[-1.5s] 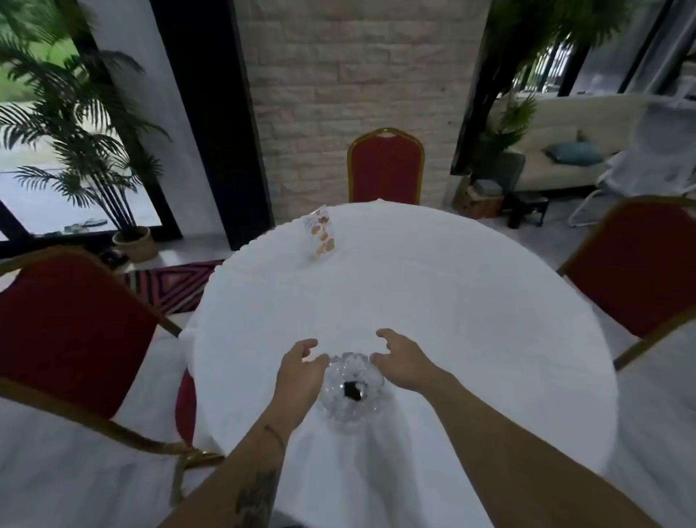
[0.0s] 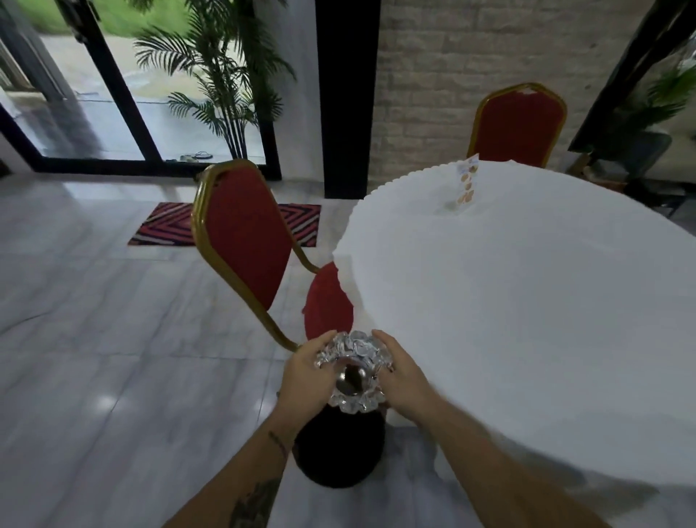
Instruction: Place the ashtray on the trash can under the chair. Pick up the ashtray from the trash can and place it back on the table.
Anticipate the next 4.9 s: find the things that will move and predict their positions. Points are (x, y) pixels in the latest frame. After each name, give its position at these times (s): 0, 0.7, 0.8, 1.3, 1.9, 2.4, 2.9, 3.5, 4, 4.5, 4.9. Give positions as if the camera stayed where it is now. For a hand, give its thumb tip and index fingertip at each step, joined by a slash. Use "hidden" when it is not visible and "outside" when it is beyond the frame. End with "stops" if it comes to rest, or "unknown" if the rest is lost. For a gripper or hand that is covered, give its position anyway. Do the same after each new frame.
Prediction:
clear glass ashtray: (353, 373) (325, 405) (327, 406) (333, 417) (336, 421) (332, 425) (329, 423) (322, 428) (327, 426) (326, 430) (318, 417)
left hand: (348, 358)/(351, 338) (313, 399)/(316, 375) (310, 402)/(315, 380) (321, 414)/(322, 393) (323, 427)/(330, 410) (317, 430)/(324, 414) (315, 428)/(323, 412) (309, 430)/(314, 413) (312, 427)/(321, 410) (309, 423)/(310, 406) (299, 409)/(300, 395)
right hand: (380, 368)/(369, 333) (347, 403)/(344, 365) (345, 401)/(346, 367) (350, 421)/(342, 403) (349, 422)/(341, 411) (350, 428)/(339, 412) (340, 424)/(333, 409) (339, 425)/(328, 413) (344, 423)/(332, 409) (341, 416)/(335, 394) (336, 404)/(329, 383)

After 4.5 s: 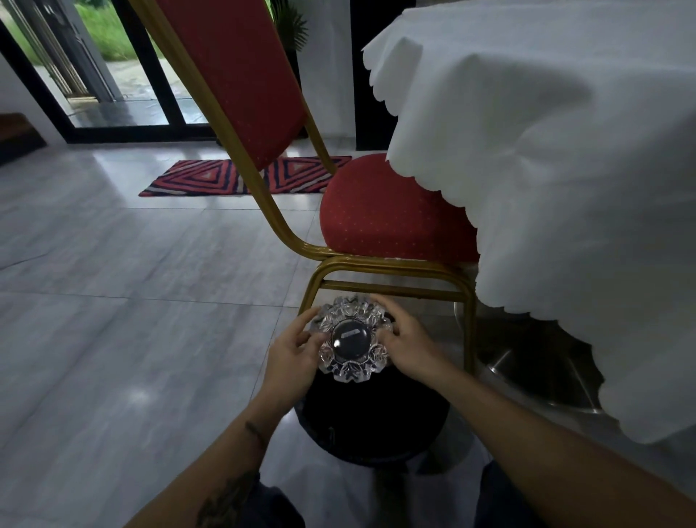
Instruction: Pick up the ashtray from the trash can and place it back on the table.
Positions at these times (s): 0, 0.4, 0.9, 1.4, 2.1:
clear glass ashtray: (351, 339) (339, 322) (290, 158) outside outside
left hand: (322, 333)/(324, 306) (305, 310)/(308, 290) (226, 127)/(246, 113) outside outside
right hand: (380, 329)/(369, 293) (371, 312)/(359, 280) (338, 153)/(331, 133) outside outside

